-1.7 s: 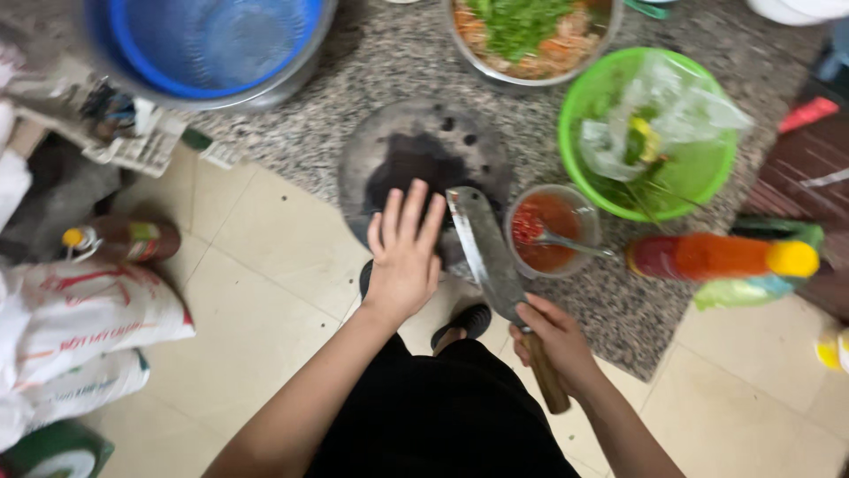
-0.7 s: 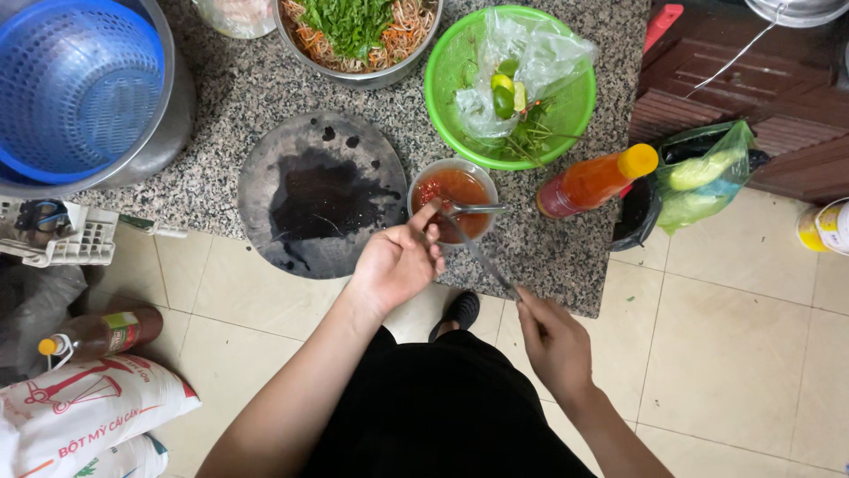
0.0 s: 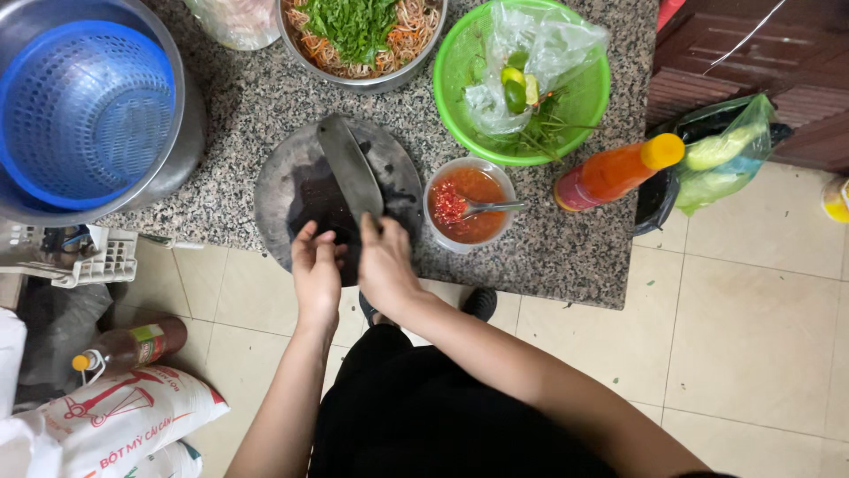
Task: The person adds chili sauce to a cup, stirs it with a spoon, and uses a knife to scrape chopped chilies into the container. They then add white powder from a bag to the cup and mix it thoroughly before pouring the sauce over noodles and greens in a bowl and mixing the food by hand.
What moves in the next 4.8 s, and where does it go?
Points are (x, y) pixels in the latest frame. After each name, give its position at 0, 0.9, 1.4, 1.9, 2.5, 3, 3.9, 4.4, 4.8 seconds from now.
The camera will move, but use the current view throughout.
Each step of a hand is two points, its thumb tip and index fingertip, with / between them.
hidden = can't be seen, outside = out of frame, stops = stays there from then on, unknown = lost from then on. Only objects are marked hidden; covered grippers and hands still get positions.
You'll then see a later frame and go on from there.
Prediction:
cleaver with wooden handle: (359, 190) (175, 221) stops
clear plastic cup of chili sauce: (468, 203) (472, 192) (474, 193) (475, 193) (470, 196) (464, 197) (403, 265) (258, 405) (263, 422)
metal spoon: (488, 207) (499, 197) (489, 206) (488, 210) (493, 177) (498, 215) (419, 232) (295, 318) (325, 355)
left hand: (325, 243)/(316, 225) (449, 226)/(430, 223) (452, 227)/(428, 223) (455, 227)/(431, 224) (449, 227)/(425, 222) (445, 229)/(424, 220) (400, 285)/(372, 279) (288, 381)/(265, 370) (284, 394)/(266, 369)
right hand: (369, 262)/(365, 213) (540, 182)/(530, 182) (531, 191)/(523, 190) (529, 194)/(518, 191) (522, 181)/(510, 173) (537, 195)/(523, 195) (461, 209)/(448, 205) (319, 307)/(315, 300) (351, 338)/(345, 329)

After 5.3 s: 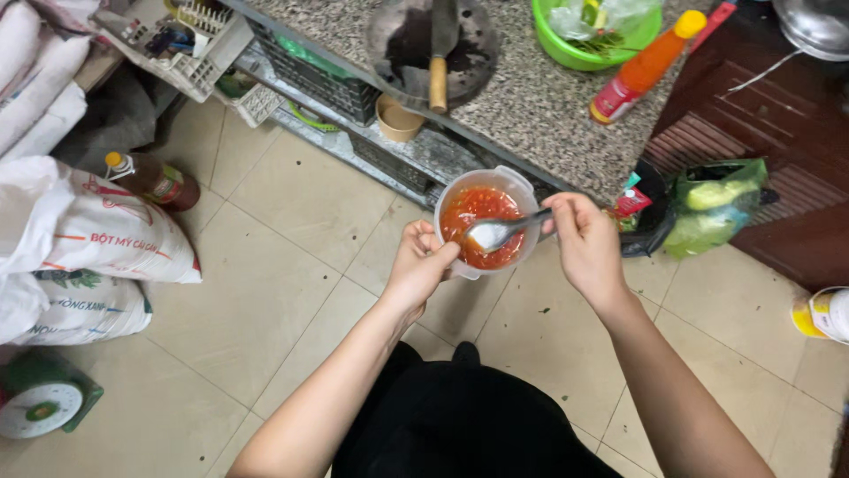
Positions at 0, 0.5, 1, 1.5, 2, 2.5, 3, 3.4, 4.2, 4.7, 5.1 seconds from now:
clear plastic cup of chili sauce: (487, 220) (562, 215) (590, 212) (581, 226) (537, 175) (528, 121) (550, 125) stops
metal spoon: (507, 228) (525, 189) (532, 250) (529, 236) (545, 103) stops
left hand: (456, 243)/(437, 228) (465, 253)/(446, 231) (476, 259)/(455, 239) (481, 268)/(462, 251) (486, 221)/(470, 209) (499, 154)/(477, 151) (552, 249)/(554, 252) outside/(806, 474) outside outside outside
right hand: (556, 203)/(544, 204) (568, 201)/(557, 194) (572, 236)/(557, 239) (587, 235)/(572, 232) (576, 266)/(596, 254) (637, 379)/(624, 367) outside/(755, 463) outside outside outside outside

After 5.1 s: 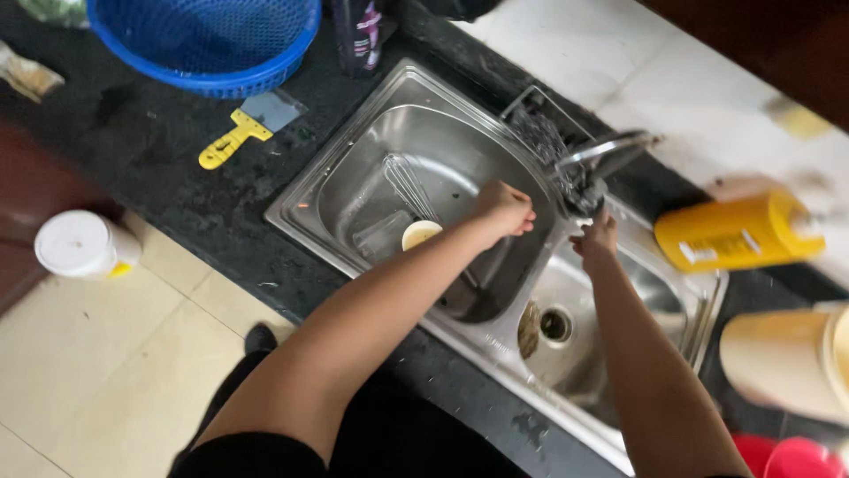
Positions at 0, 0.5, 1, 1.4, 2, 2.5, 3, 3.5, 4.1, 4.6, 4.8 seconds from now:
metal faucet handle: (586, 202) (592, 202) (600, 203) (603, 206) hidden hidden hidden hidden hidden hidden hidden
left hand: (528, 198)/(532, 206) (539, 199)/(532, 205) (513, 207)/(512, 206) (502, 232)/(489, 226) (213, 378)/(183, 369) outside outside outside outside outside outside
right hand: (601, 209)/(598, 216) (592, 216)/(599, 212) (603, 210)/(597, 212) (598, 238)/(589, 240) (342, 267)/(343, 263) outside outside outside outside outside outside

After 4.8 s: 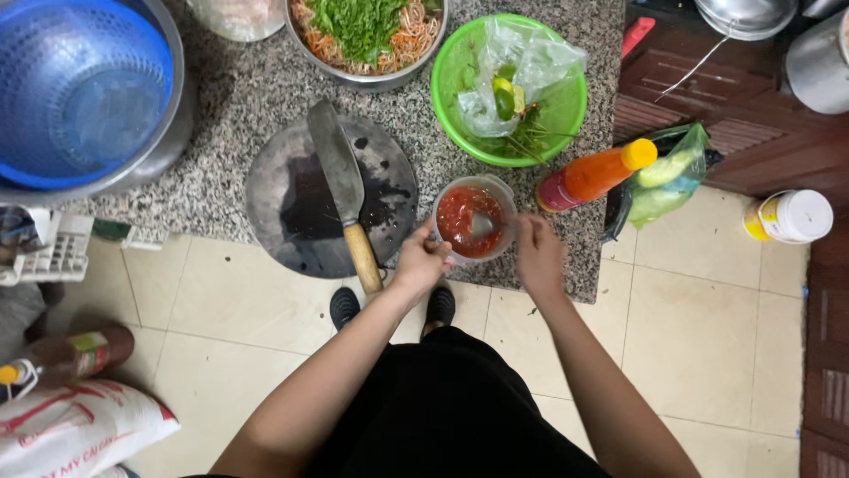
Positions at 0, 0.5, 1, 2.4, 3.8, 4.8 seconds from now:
metal spoon: (491, 226) (475, 226) (483, 200) (481, 204) (480, 199) (484, 184)
right hand: (525, 223)/(517, 219) (515, 230)/(506, 234) (517, 215)/(515, 211) (520, 216)/(513, 215) (522, 227)/(515, 222) (510, 226)/(501, 213)

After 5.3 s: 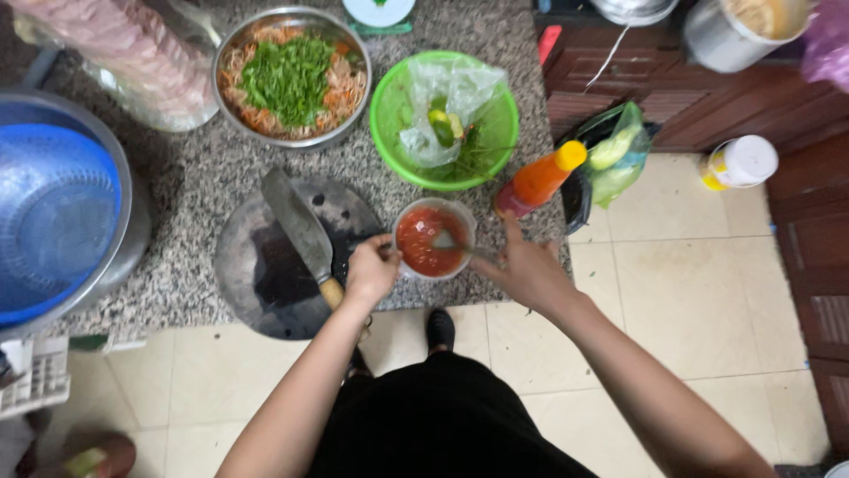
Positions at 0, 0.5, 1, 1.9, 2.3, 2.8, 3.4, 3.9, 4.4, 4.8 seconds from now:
clear plastic cup of chili sauce: (434, 238) (447, 298) (459, 242) (447, 247) (448, 249) (448, 250) (445, 253) (444, 253) (439, 244) (440, 244)
metal spoon: (462, 247) (462, 247) (462, 247) (463, 222) (474, 263) (472, 233) (471, 252) (470, 240) (460, 256) (454, 227)
left hand: (400, 256)/(392, 241) (479, 226)/(470, 189) (436, 271)/(420, 278) (421, 267)/(419, 271) (421, 269)/(418, 272) (419, 274)/(421, 279) (416, 276)/(414, 277) stops
right hand: (475, 266)/(510, 212) (627, 30)/outside (492, 241)/(522, 224) (484, 232)/(473, 220) (501, 250)/(492, 254) (500, 243)/(492, 229) (501, 249)/(490, 250) (495, 231)/(488, 228) (499, 247)/(485, 250) (497, 238)/(484, 231)

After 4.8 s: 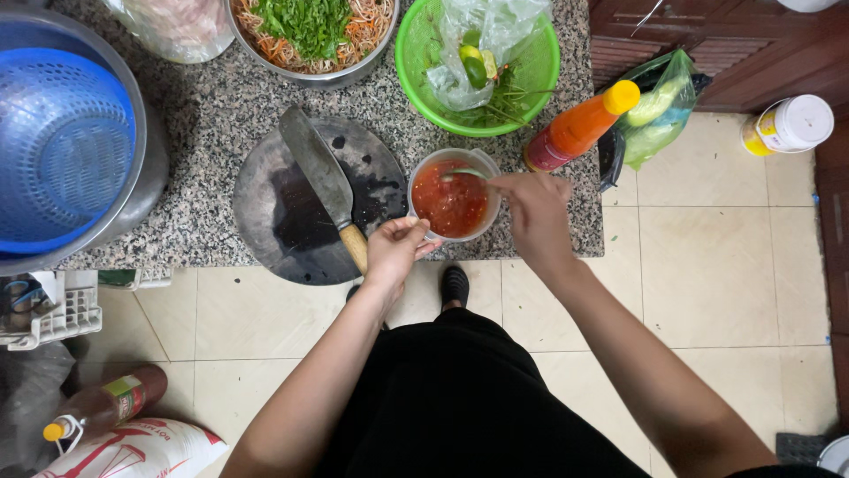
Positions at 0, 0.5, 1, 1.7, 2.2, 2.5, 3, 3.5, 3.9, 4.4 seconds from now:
clear plastic cup of chili sauce: (452, 194) (457, 194) (457, 195) (443, 188) (400, 90) stops
metal spoon: (467, 174) (485, 212) (480, 185) (447, 183) (422, 90) (422, 90) (422, 90) (422, 90) (422, 90) hidden
green plastic bowl with scraps and a clear bag: (476, 61) (476, 61) (476, 61) (476, 61) (476, 61) outside hidden outside (731, 171) (711, 52)
left hand: (424, 222)/(424, 225) (424, 220)/(424, 222) (425, 224)/(427, 227) (423, 222)/(420, 222) (281, 239)/(290, 220) (260, 200)/(271, 180) (295, 71)/(313, 48) (552, 158)/(555, 149) (593, 108)/(604, 89) (605, 94)/(615, 73)
right hand: (513, 187)/(499, 179) (516, 200)/(507, 204) (526, 196)/(512, 189) (458, 179)/(470, 145) (497, 76)/(485, 82) (501, 13)/(494, 18) outside (779, 151)/(764, 127) (673, 241)/(656, 229) (632, 129)/(679, 106)

